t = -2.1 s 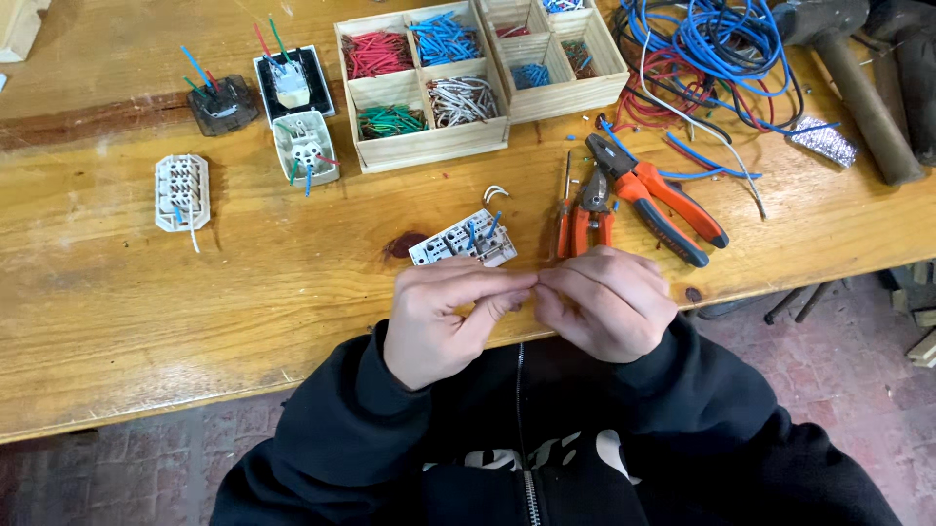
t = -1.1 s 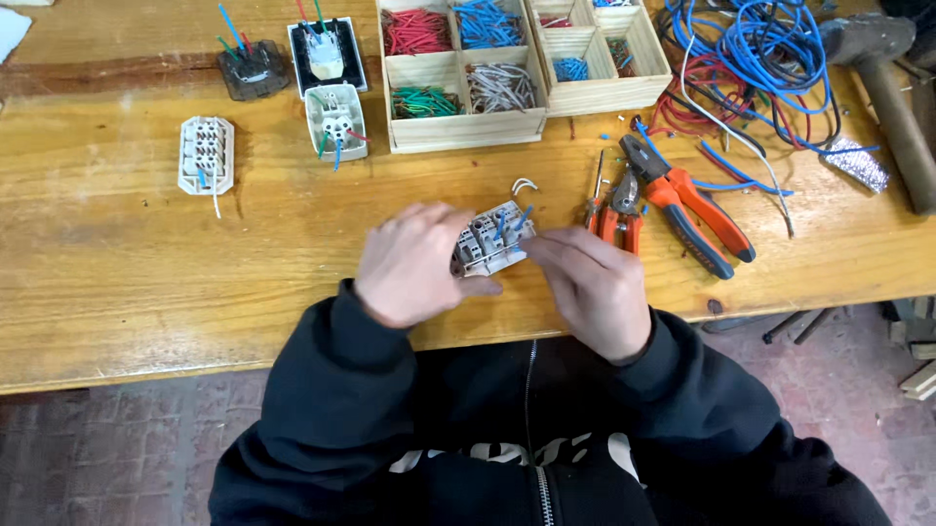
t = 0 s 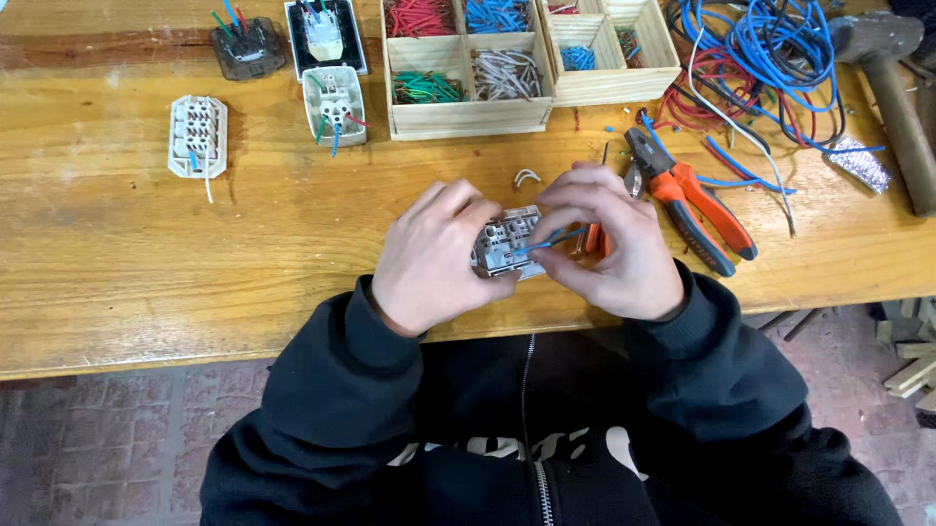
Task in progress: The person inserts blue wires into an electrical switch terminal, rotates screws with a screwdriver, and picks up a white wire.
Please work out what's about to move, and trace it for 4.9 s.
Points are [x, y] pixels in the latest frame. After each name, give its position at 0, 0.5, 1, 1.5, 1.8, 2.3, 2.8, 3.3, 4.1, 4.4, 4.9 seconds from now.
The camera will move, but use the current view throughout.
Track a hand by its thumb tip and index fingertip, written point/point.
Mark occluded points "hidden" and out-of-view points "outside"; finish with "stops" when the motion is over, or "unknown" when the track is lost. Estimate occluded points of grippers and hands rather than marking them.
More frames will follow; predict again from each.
white electrical switch module: [505, 243] [497, 245] [504, 243] [505, 244] [505, 237] [513, 212] [513, 183] [503, 170] [498, 165] [498, 162] [515, 158]
short blue wire: [535, 247] [526, 258] [524, 259] [525, 263] [519, 258] [507, 220] [494, 200] [478, 197] [489, 197] [488, 191] hidden
orange-handled screwdriver: [597, 207] [597, 207] [597, 207] [597, 207] [597, 207] [597, 207] [602, 229] [606, 250] [601, 246] [585, 246] [598, 244]
left hand: [516, 280]/[499, 223] [510, 284]/[495, 226] [516, 282]/[501, 226] [516, 282]/[500, 233] [511, 276]/[500, 228] [523, 245]/[493, 196] [525, 221]/[484, 162] [514, 207]/[465, 160] [510, 195]/[464, 151] [509, 195]/[461, 147] [514, 204]/[512, 145]
right hand: [530, 247]/[537, 207] [532, 251]/[526, 234] [534, 254]/[528, 244] [518, 258]/[512, 253] [517, 256]/[507, 246] [617, 188]/[633, 173] [606, 212]/[599, 187] [582, 277]/[585, 252] [579, 266]/[576, 256] [556, 269]/[589, 257] [565, 262]/[590, 237]

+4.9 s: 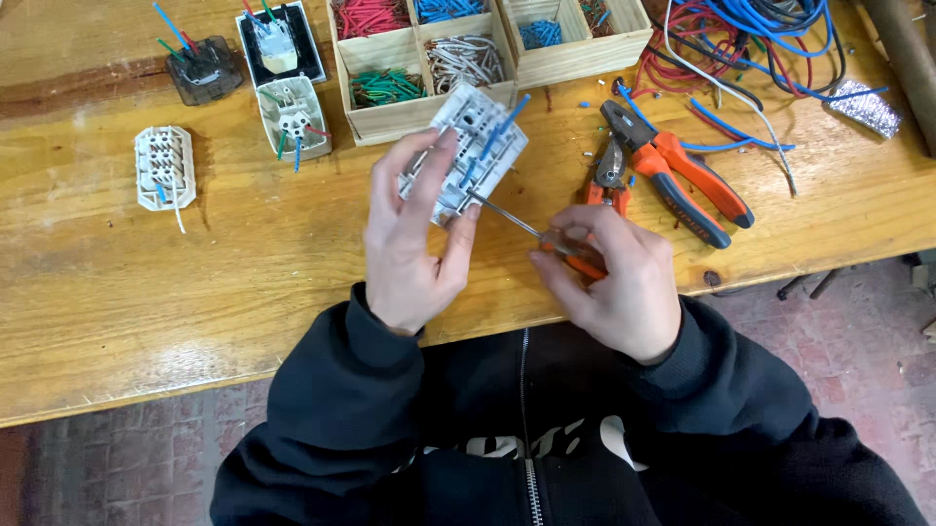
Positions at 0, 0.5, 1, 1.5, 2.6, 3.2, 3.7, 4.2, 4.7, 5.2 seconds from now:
white electrical switch module: [464, 153] [469, 158] [467, 155] [475, 153] [478, 148] [471, 148] [464, 147] [484, 153] [474, 150] [475, 144]
left hand: [470, 202]/[451, 143] [469, 200]/[474, 148] [467, 202]/[455, 176] [475, 210]/[458, 199] [472, 205]/[445, 152] [475, 204]/[423, 152] [471, 204]/[416, 155] [458, 255]/[436, 147] [437, 220]/[432, 146] [421, 230]/[427, 142]
right hand: [535, 254]/[557, 226] [544, 244]/[539, 233] [539, 247]/[548, 224] [525, 266]/[548, 236] [518, 275]/[546, 245] [516, 257]/[543, 253] [515, 258]/[542, 245] [530, 253]/[537, 240] [508, 269]/[535, 242] [539, 246]/[535, 237]

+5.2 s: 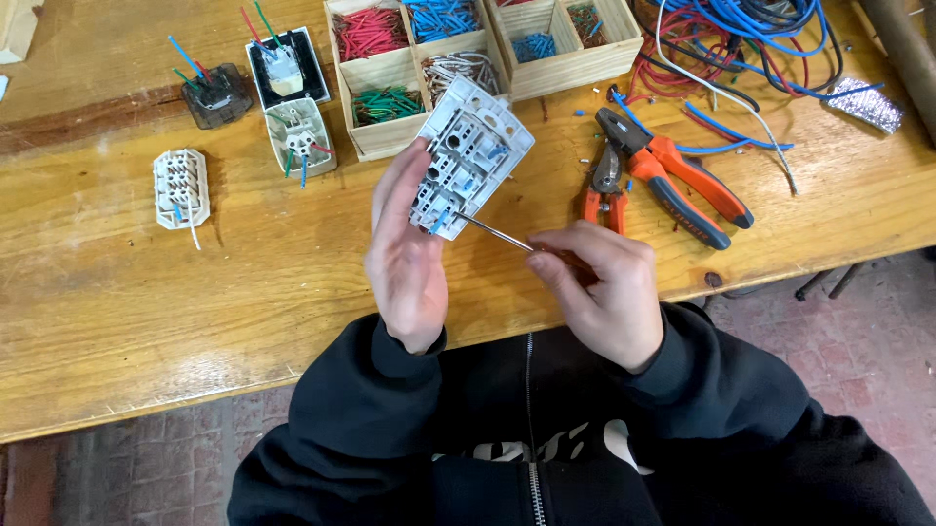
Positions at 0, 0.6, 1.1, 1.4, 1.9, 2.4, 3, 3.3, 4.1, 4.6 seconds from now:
left hand: [416, 240]/[421, 156] [425, 235]/[421, 156] [420, 234]/[421, 158] [423, 232]/[420, 161] [404, 227]/[424, 162] [418, 232]/[423, 160] [424, 232]/[424, 163] [418, 232]/[419, 160] [433, 235]/[423, 163] [437, 231]/[430, 161]
right hand: [534, 253]/[530, 243] [527, 266]/[529, 246] [531, 263]/[521, 247] [530, 265]/[540, 244] [519, 277]/[531, 242] [524, 267]/[540, 249] [528, 265]/[540, 253] [507, 275]/[524, 253] [510, 268]/[518, 252] [523, 271]/[516, 243]

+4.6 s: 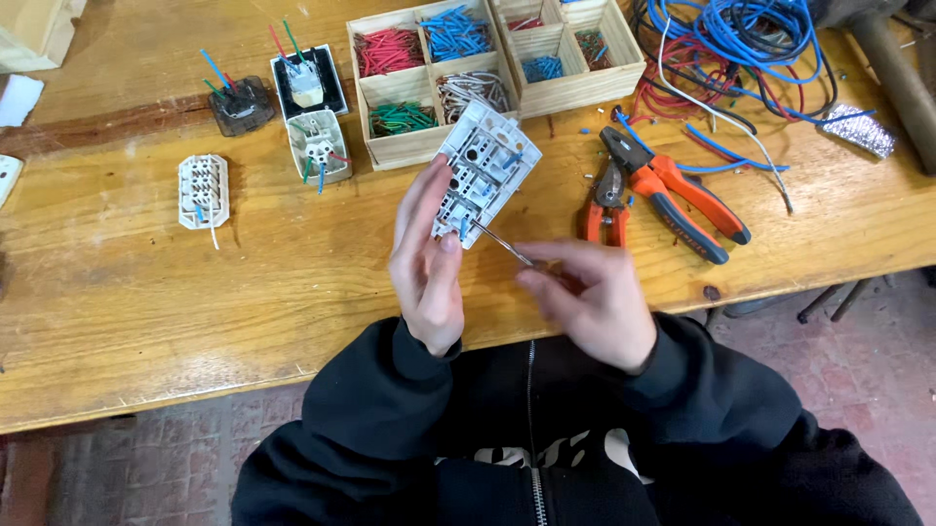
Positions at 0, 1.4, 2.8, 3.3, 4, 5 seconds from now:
white electrical switch module: [481, 171] [493, 174] [494, 179] [463, 177] [489, 261] [481, 256]
short blue wire: [465, 226] [464, 233] [462, 222] [423, 195] [466, 251] hidden
orange-handled screwdriver: [531, 264] [539, 270] [537, 275] [561, 212] hidden [555, 203]
short curved white wire: hidden hidden hidden [505, 188] [505, 188] [511, 236]
left hand: [449, 234]/[444, 170] [461, 224]/[448, 170] [464, 221]/[452, 168] [431, 204]/[421, 162] [469, 263]/[491, 231] [502, 265]/[498, 238]
right hand: [529, 277]/[523, 250] [529, 286]/[521, 256] [530, 282]/[511, 248] [564, 232]/[562, 189] [523, 196]/[521, 179] [525, 234]/[519, 223]

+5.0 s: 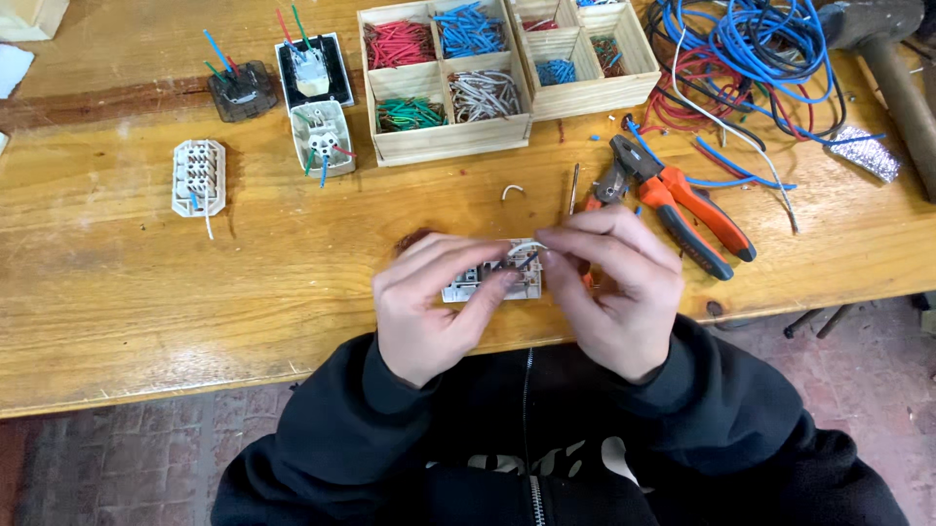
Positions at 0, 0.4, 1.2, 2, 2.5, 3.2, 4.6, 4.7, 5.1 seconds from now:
short curved white wire: [526, 247] [526, 270] [536, 282] [541, 303] [552, 292] [540, 288] [531, 292] stops
left hand: [514, 275]/[513, 248] [516, 271]/[519, 274] [538, 290]/[543, 277] [528, 316]/[537, 318] [547, 305]/[547, 283] [532, 291]/[538, 293] stops
right hand: [541, 245]/[537, 234] [530, 266]/[522, 259] [542, 277]/[534, 275] [535, 282]/[536, 301] [551, 279]/[550, 290] [542, 282]/[538, 283] [533, 289]/[536, 293] stops

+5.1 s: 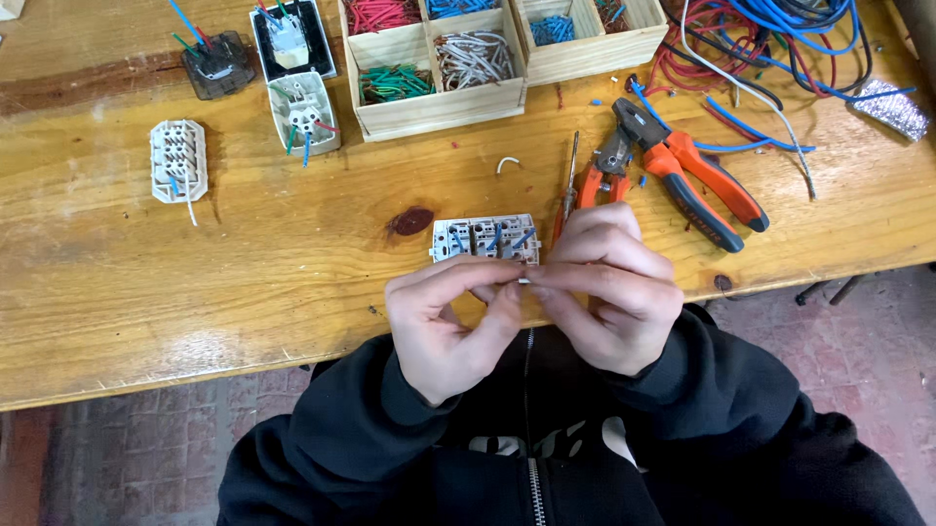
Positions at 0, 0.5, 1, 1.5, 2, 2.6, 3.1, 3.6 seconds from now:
short curved white wire: [525, 279] [524, 283] [525, 280] [530, 272] [544, 253] [529, 258] [543, 277] [532, 267]
left hand: [523, 281]/[529, 271] [517, 285]/[524, 270] [503, 276]/[514, 270] [524, 277]/[524, 267] [493, 256]/[503, 259] [516, 257]/[528, 253] [528, 293]/[541, 288] [525, 267]/[528, 270]
right hand: [529, 273]/[529, 278] [527, 276]/[530, 281] [532, 276]/[532, 278] [534, 266]/[534, 268] [551, 245]/[547, 248] [532, 253]/[529, 255] [542, 268]/[543, 271] [539, 260]/[532, 263]

